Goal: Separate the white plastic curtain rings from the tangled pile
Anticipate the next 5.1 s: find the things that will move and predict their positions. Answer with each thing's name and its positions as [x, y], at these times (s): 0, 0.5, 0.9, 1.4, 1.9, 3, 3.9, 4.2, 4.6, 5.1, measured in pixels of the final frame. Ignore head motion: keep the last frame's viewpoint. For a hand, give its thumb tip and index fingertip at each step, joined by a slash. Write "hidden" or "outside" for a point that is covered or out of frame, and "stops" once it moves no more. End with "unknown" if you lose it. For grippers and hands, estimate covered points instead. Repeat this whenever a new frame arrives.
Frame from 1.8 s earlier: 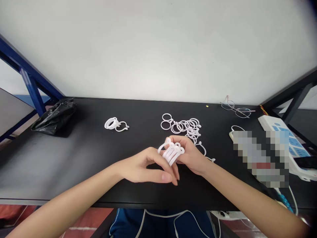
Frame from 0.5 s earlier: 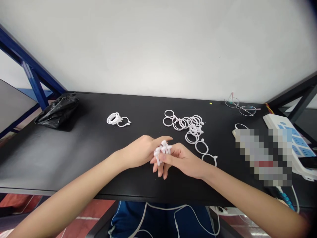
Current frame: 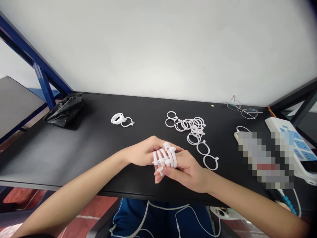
bunch of white curtain rings: [165, 157] [166, 154] [157, 139] [119, 134] hidden [117, 135] stops
bunch of white curtain rings: hidden hidden hidden hidden hidden [172, 122] [178, 137] [181, 143] [178, 145] [175, 142]
left hand: [172, 161]/[184, 154] [175, 154]/[184, 156] [156, 143]/[169, 141] [122, 134]/[118, 134] [153, 118]/[153, 114] [171, 122]/[178, 125] [187, 150]/[190, 156] [189, 156]/[193, 157] [190, 160]/[192, 175] [179, 155]/[176, 150]
right hand: [162, 170]/[154, 181] [164, 172]/[157, 184] [169, 147]/[162, 142] [194, 114]/[187, 118] [186, 125]/[187, 124] [178, 129]/[180, 122] [174, 148]/[176, 115] [177, 134]/[171, 127] [191, 165]/[170, 138] [175, 157]/[177, 145]

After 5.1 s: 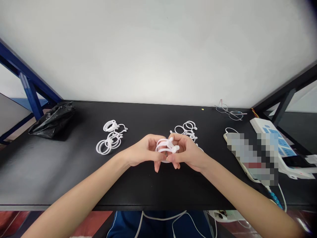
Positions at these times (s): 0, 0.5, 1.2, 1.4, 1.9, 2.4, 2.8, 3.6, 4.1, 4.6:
bunch of white curtain rings: [167, 147] [166, 150] [163, 158] [161, 159] [154, 143] [131, 128] [128, 130] stops
bunch of white curtain rings: hidden hidden hidden hidden hidden hidden hidden [169, 134] [165, 139] [157, 138]
left hand: [170, 160]/[168, 155] [166, 151]/[173, 148] [168, 159]/[181, 151] [171, 151]/[180, 152] [155, 143]/[158, 146] [130, 127]/[130, 125] [137, 126]/[133, 116] [170, 136]/[167, 135] [166, 135]/[167, 128] [164, 128]/[168, 129]
right hand: [166, 162]/[168, 150] [165, 173]/[157, 162] [159, 170]/[152, 175] [157, 172]/[152, 179] [168, 140]/[163, 140] [190, 115]/[187, 114] [192, 138]/[193, 134] [190, 134]/[193, 139] [187, 148]/[190, 148] [186, 146]/[188, 148]

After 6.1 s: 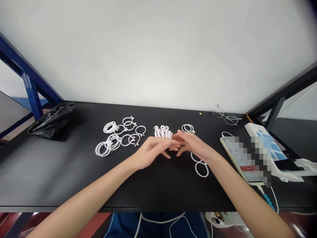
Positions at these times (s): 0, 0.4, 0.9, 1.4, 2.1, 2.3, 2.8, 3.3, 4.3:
bunch of white curtain rings: [163, 133] [175, 143] [177, 147] [176, 146] [173, 146] [174, 147] [169, 143] [162, 143] [162, 148]
left hand: [170, 141]/[182, 146] [179, 158]/[182, 173] [176, 150]/[164, 143] [178, 149]/[170, 149] [176, 146]/[175, 151] [180, 158]/[180, 154] [175, 152]/[175, 150] [165, 143]/[166, 136] [169, 147]/[174, 138]
right hand: [176, 130]/[171, 144] [171, 144]/[171, 144] [166, 145]/[176, 146] [169, 145]/[175, 143] [169, 145]/[170, 140] [173, 146]/[170, 141] [170, 149]/[165, 142] [163, 153]/[165, 146] [159, 165]/[158, 151]

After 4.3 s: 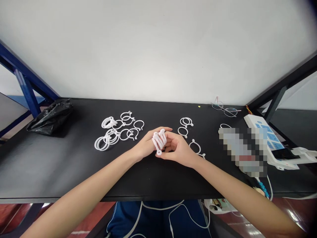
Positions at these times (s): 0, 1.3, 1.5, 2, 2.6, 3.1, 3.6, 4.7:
bunch of white curtain rings: [159, 141] [165, 149] [161, 151] [143, 124] [129, 121] [126, 123] stops
bunch of white curtain rings: [185, 124] [185, 124] [185, 124] [185, 124] [185, 124] [186, 123] [187, 122] [182, 132]
left hand: [166, 140]/[172, 131] [170, 154]/[182, 147] [170, 149]/[179, 147] [143, 122]/[149, 116] [122, 121]/[127, 119] [125, 126]/[124, 124] [133, 130]/[129, 123] [161, 130]/[156, 136]
right hand: [156, 157]/[155, 144] [161, 161]/[158, 171] [160, 168]/[162, 180] [183, 118]/[175, 122] [188, 112]/[187, 113] [191, 119]/[189, 118] [186, 124]/[186, 125] [178, 139]/[183, 136]

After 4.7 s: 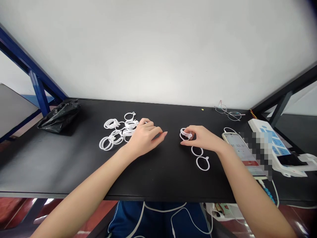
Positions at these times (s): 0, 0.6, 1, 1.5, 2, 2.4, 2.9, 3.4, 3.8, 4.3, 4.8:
bunch of white curtain rings: [186, 134] [174, 145] [169, 137] [167, 136] [160, 132] [168, 137] [167, 134] [167, 134] [168, 133] [173, 140] [171, 145]
left hand: [165, 132]/[160, 137] [173, 152]/[166, 154] [176, 144]/[165, 147] [168, 130]/[171, 136] [167, 130]/[170, 134] [172, 142]/[178, 139] [169, 130]/[176, 135] [177, 141]/[179, 139] [177, 142]/[178, 142] [180, 152]/[181, 154] [183, 157]/[183, 160]
right hand: [182, 142]/[186, 138] [176, 152]/[174, 151] [193, 149]/[195, 145] [205, 156]/[204, 156] [183, 136]/[183, 139] [175, 133]/[171, 133] [174, 134]/[176, 136] [171, 141]/[186, 157] [180, 149]/[174, 139] [172, 130]/[162, 135] [168, 135]/[162, 133]

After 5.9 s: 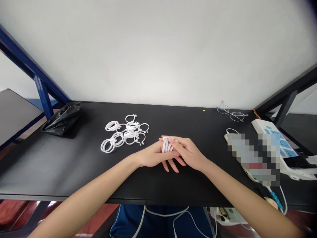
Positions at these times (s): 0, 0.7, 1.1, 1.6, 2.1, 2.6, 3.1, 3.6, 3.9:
bunch of white curtain rings: [168, 145] [171, 153] [173, 146] [169, 145] [168, 150] [167, 150] [167, 149] [167, 148] [168, 143]
left hand: [182, 153]/[185, 161] [178, 166]/[167, 176] [176, 153]/[176, 151] [171, 144]/[175, 139] [172, 156]/[179, 140] [165, 152]/[173, 144] [167, 151]/[177, 149] [169, 151]/[175, 155] [167, 146]/[171, 145]
right hand: [170, 140]/[160, 139] [175, 166]/[171, 151] [170, 156]/[177, 146] [170, 151]/[168, 151] [170, 165]/[161, 157] [166, 148]/[161, 161] [163, 159]/[162, 165] [163, 165]/[159, 168] [168, 152]/[164, 156]

